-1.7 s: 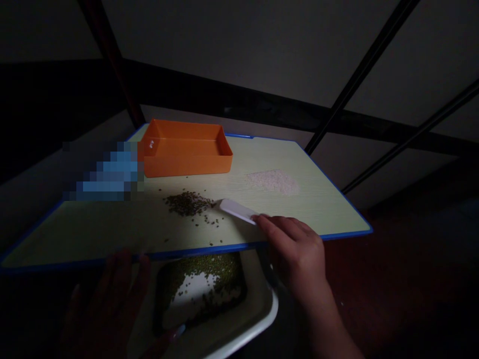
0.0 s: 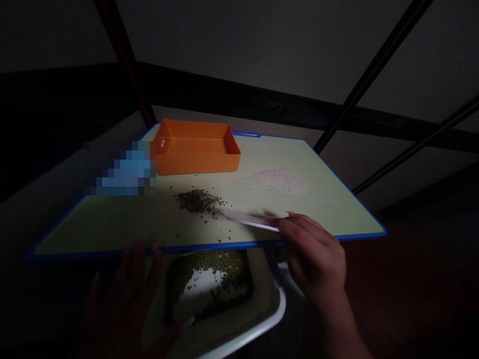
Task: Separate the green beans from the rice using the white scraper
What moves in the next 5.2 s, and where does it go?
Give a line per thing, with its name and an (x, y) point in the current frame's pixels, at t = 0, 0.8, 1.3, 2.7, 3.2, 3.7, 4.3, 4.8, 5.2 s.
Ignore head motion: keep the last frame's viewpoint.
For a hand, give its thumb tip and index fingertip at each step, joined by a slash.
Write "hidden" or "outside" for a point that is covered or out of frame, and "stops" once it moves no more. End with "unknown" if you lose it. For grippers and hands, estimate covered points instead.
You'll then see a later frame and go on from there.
white plastic scraper: (253, 221) (237, 204) (264, 203) (283, 203) (269, 206) (264, 215) (260, 226) (256, 222) (278, 200)
right hand: (283, 232)/(268, 226) (261, 215)/(246, 213) (293, 215)/(279, 210) (302, 195)/(297, 181) (282, 194)/(276, 186) (279, 202)/(272, 194) (275, 211)/(269, 202) (270, 208)/(262, 200) (292, 188)/(289, 179)

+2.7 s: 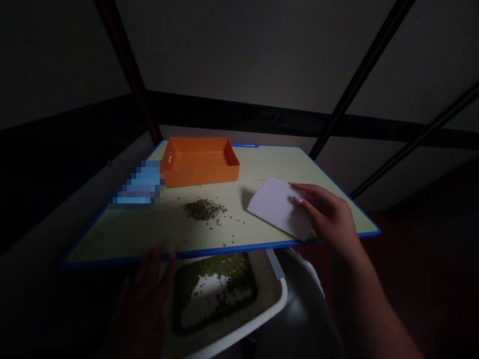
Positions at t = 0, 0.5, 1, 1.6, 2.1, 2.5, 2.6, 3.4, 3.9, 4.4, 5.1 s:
white plastic scraper: (280, 207) (268, 211) (263, 220) (260, 229) (256, 226) (275, 205) (271, 202) (259, 202) (260, 206) (262, 208) (263, 213)
right hand: (296, 200)/(291, 188) (279, 200)/(273, 193) (276, 207)/(270, 200) (273, 215)/(266, 208) (268, 213)/(260, 206) (287, 194)/(284, 186) (282, 190)/(278, 183) (267, 189)/(261, 184) (269, 192)/(261, 187) (272, 195)/(266, 190) (271, 199)/(264, 195)

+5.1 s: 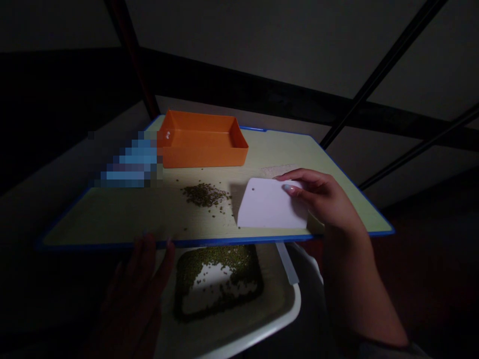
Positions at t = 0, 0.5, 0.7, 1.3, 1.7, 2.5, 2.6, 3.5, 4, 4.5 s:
white plastic scraper: (273, 203) (271, 199) (264, 196) (276, 202) (267, 199) (274, 207) (270, 208) (249, 232) (232, 252) (241, 233)
left hand: (154, 295)/(168, 254) (163, 300)/(168, 251) (160, 296)/(167, 253) (157, 297)/(168, 252) (164, 298)/(168, 252) (158, 286)/(165, 254) (155, 285)/(164, 254) (159, 300)/(170, 256) unknown
right hand: (284, 188)/(277, 182) (284, 184)/(278, 177) (277, 182)/(271, 175) (288, 186)/(282, 179) (280, 185)/(273, 178) (287, 193)/(281, 185) (284, 192)/(278, 186) unknown

